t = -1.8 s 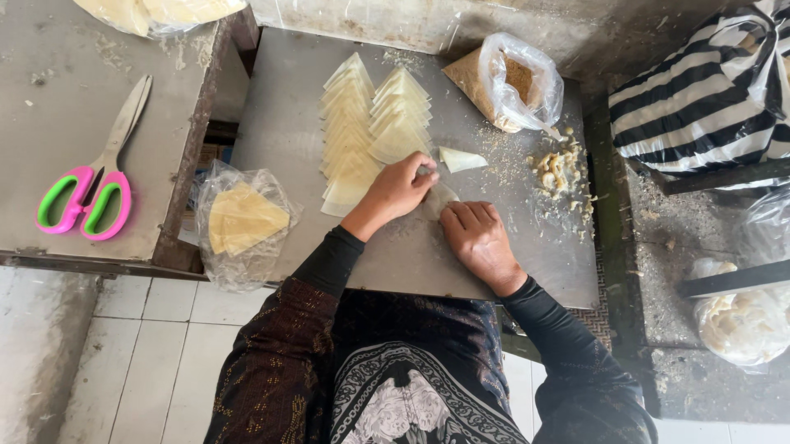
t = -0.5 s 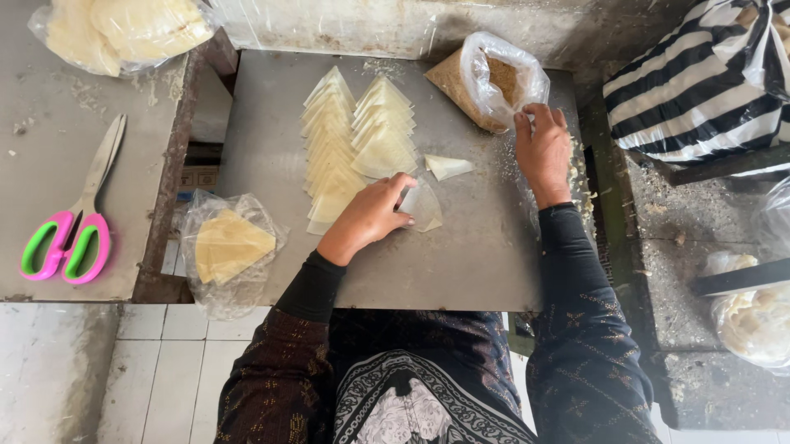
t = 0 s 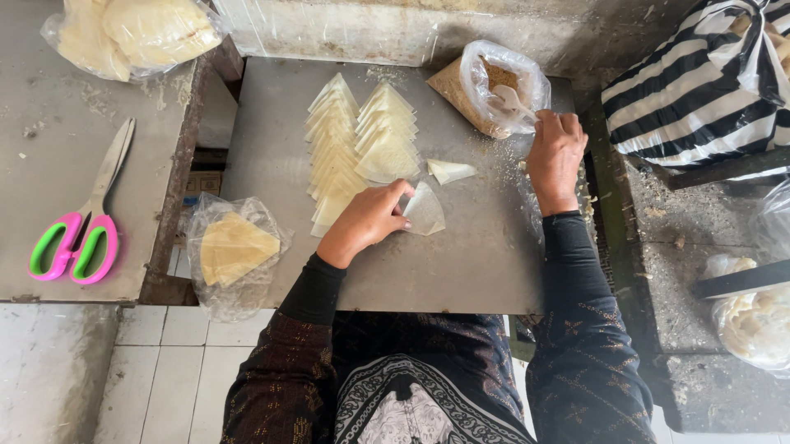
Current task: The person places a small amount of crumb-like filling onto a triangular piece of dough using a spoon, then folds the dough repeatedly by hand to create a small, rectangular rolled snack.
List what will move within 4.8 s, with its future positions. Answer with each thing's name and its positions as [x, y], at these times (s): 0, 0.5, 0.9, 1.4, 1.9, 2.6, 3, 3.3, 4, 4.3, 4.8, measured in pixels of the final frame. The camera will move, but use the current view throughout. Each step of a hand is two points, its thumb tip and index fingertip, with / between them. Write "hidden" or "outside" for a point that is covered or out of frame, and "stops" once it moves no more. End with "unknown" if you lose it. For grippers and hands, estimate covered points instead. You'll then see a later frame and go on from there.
white plastic spoon: [520, 107] [523, 108] [536, 114] [442, 228] [441, 227] [484, 167] [536, 97] [535, 111] [533, 138] stops
left hand: [409, 222]/[407, 197] [404, 226]/[401, 209] [399, 232]/[394, 222] [394, 234]/[387, 224] [396, 234]/[388, 227] [388, 226]/[388, 218] [394, 228]/[388, 215] [395, 230]/[390, 214] [397, 232]/[397, 216] [402, 240]/[398, 215] [402, 238]/[398, 222]
right hand: [538, 125]/[537, 118] [550, 127]/[549, 123] [564, 139]/[560, 135] [481, 233]/[476, 227] [477, 231]/[473, 227] [521, 185]/[516, 179] [566, 110]/[561, 106] [498, 152]/[499, 140] [437, 245]/[434, 233] [434, 244]/[433, 233] [433, 235]/[426, 225]

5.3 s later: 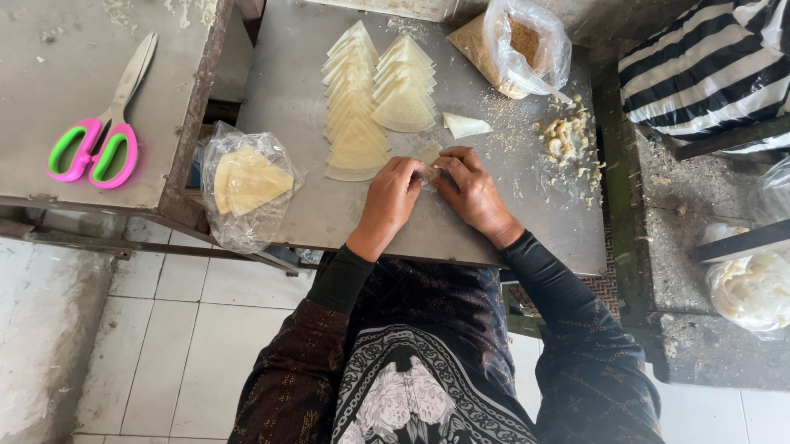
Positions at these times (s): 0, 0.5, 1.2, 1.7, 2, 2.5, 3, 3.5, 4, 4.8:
left hand: [420, 179]/[420, 168] [426, 188]/[425, 172] [424, 165]/[421, 158] [429, 170]/[424, 162] [426, 165]/[420, 161] [426, 167]/[420, 160] [418, 162]/[420, 155] [424, 155]/[421, 148] [424, 154]/[421, 148] [419, 158]/[420, 153]
right hand: [435, 181]/[436, 164] [440, 188]/[433, 170] [439, 170]/[439, 157] [438, 170]/[437, 161] [436, 173]/[437, 162] [438, 167]/[438, 154] [440, 164]/[439, 148] [441, 159]/[439, 146] [444, 156]/[440, 140] [450, 166]/[439, 148]

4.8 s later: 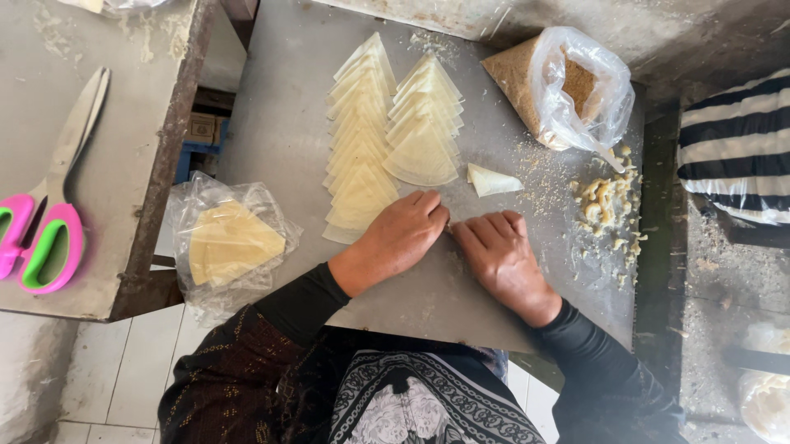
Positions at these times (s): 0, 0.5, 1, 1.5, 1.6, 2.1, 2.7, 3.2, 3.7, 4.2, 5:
thin triangular dough wrapper: [449, 227] [449, 210] [454, 211] [480, 209] [554, 202] hidden hidden hidden hidden hidden hidden
thin triangular dough wrapper: [491, 181] [491, 181] [491, 181] [491, 181] [491, 181] [491, 181] [485, 175] [459, 237] [454, 217] [452, 223] [459, 233]
left hand: [432, 225]/[434, 220] [430, 211]/[441, 196] [431, 215]/[435, 207] [448, 207]/[441, 190] [445, 209]/[441, 196] [445, 207]/[442, 201] [450, 211]/[446, 203] [467, 230]/[469, 208] [455, 208]/[455, 192] [448, 211]/[453, 195] [458, 241]/[474, 220]
right hand: [467, 243]/[458, 222] [470, 217]/[454, 180] [456, 224]/[455, 199] [499, 221]/[501, 207] [586, 214]/[592, 201] outside/[777, 195] [496, 192]/[498, 188] [481, 223]/[476, 218] [471, 236]/[473, 204] [480, 245]/[476, 214] [471, 238]/[469, 201]

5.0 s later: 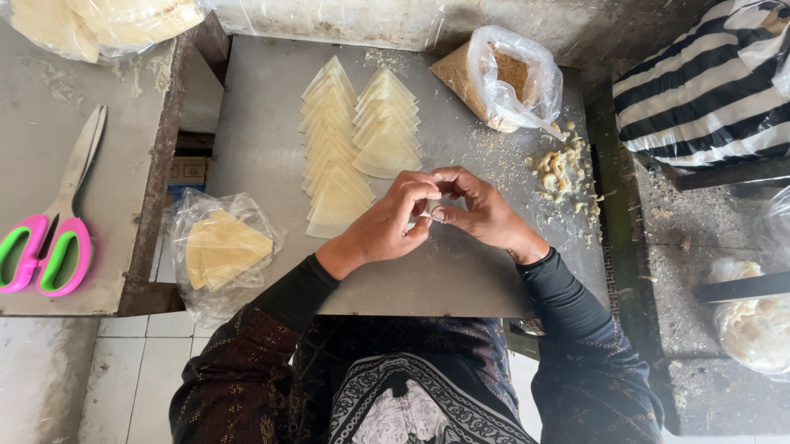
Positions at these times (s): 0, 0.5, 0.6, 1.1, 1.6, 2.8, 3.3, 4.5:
thin triangular dough wrapper: [428, 211] [433, 207] [427, 200] [429, 199] [434, 234] [438, 211] [424, 226] [426, 225]
white plastic spoon: [546, 123] [546, 123] [546, 123] [546, 123] [546, 123] [546, 123] [546, 123] [525, 95]
left hand: [427, 217]/[434, 190] [422, 196]/[423, 186] [418, 189]/[419, 182] [422, 198]/[425, 188] [428, 228]/[435, 219] [429, 211]/[434, 200] [407, 240]/[412, 232] [402, 229]/[391, 230]
right hand: [438, 212]/[430, 179] [464, 188]/[460, 175] [460, 186]/[457, 171] [434, 207]/[437, 192] [436, 234]/[431, 217] [458, 208]/[458, 197] [445, 247]/[442, 237] [554, 99]/[551, 91]

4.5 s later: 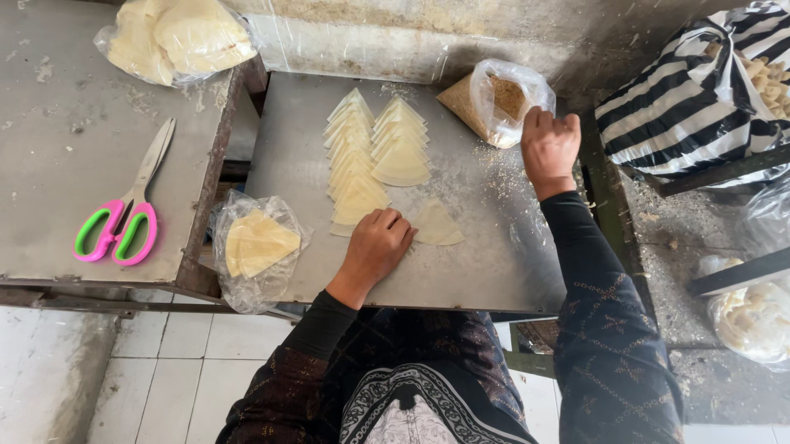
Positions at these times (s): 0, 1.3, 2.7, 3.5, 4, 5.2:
white plastic spoon: [518, 118] [534, 115] [460, 226] [554, 119] [539, 146] [539, 146]
left hand: [414, 230]/[405, 231] [410, 231]/[403, 230] [410, 233]/[404, 230] [408, 239]/[405, 228] [409, 234]/[405, 230] [426, 234]/[428, 221]
right hand: [543, 121]/[540, 115] [562, 131]/[559, 129] [499, 233]/[496, 231] [588, 136]/[584, 136] [475, 231]/[470, 214] [454, 235]/[446, 217]

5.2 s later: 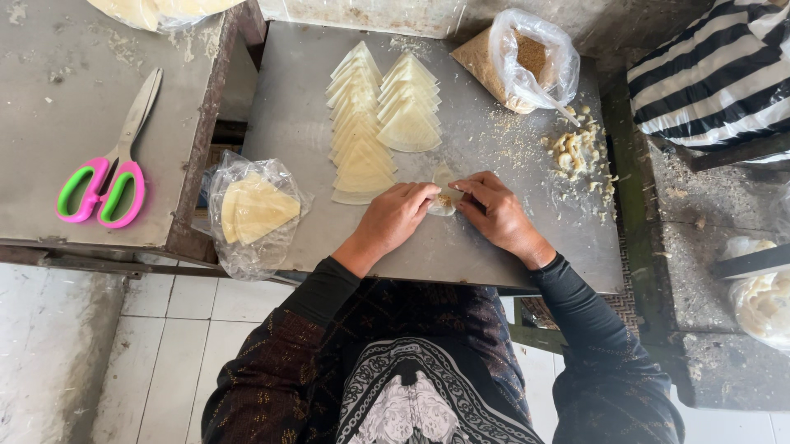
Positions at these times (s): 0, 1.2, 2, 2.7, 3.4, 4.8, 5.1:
left hand: [431, 202]/[434, 189] [431, 206]/[432, 193] [434, 211]/[432, 200] [437, 199]/[434, 193] [439, 191]/[436, 185] [439, 185]/[433, 181] [436, 180]/[432, 178]
right hand: [461, 205]/[454, 185] [446, 205]/[446, 191] [448, 215]/[446, 197] [453, 207]/[451, 192] [454, 207]/[453, 191] [454, 192]/[455, 179] [455, 187]/[455, 176]

